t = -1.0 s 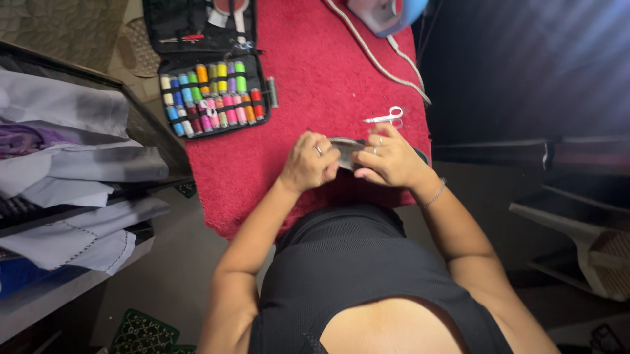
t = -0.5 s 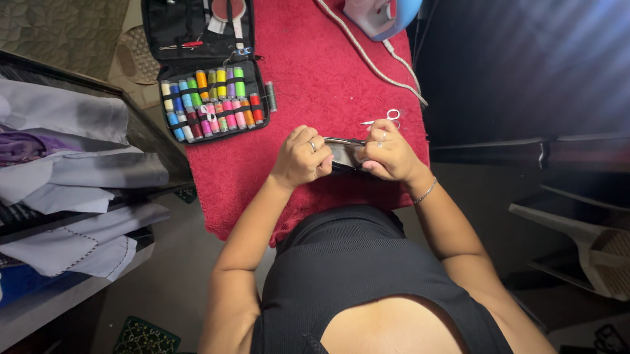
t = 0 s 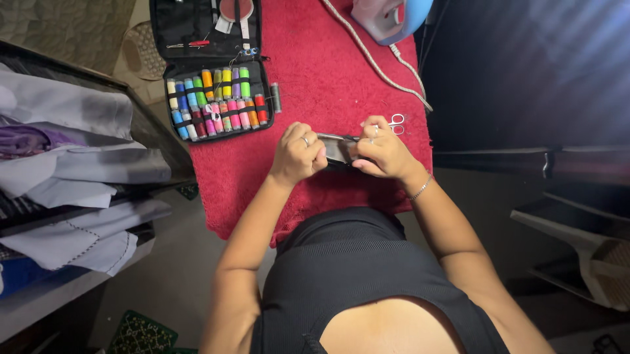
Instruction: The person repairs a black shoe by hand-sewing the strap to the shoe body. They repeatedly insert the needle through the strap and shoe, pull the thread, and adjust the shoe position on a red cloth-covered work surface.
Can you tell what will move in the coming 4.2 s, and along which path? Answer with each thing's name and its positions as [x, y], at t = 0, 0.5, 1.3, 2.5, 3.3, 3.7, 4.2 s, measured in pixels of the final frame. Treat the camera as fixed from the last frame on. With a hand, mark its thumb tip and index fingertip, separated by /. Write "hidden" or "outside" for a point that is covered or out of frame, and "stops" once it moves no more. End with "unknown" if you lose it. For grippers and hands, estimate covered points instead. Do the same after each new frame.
black shoe with strap: [351, 152] [355, 147] [353, 149] [336, 127] [337, 138] stops
left hand: [325, 150]/[317, 148] [338, 169]/[336, 162] [333, 178]/[325, 157] [325, 162]/[324, 148] [323, 164]/[314, 139] [296, 136]/[302, 121] [302, 138]/[304, 121]
right hand: [351, 168]/[354, 156] [351, 157]/[354, 152] [349, 167]/[360, 161] [349, 142]/[354, 128] [343, 133]/[331, 114] stops

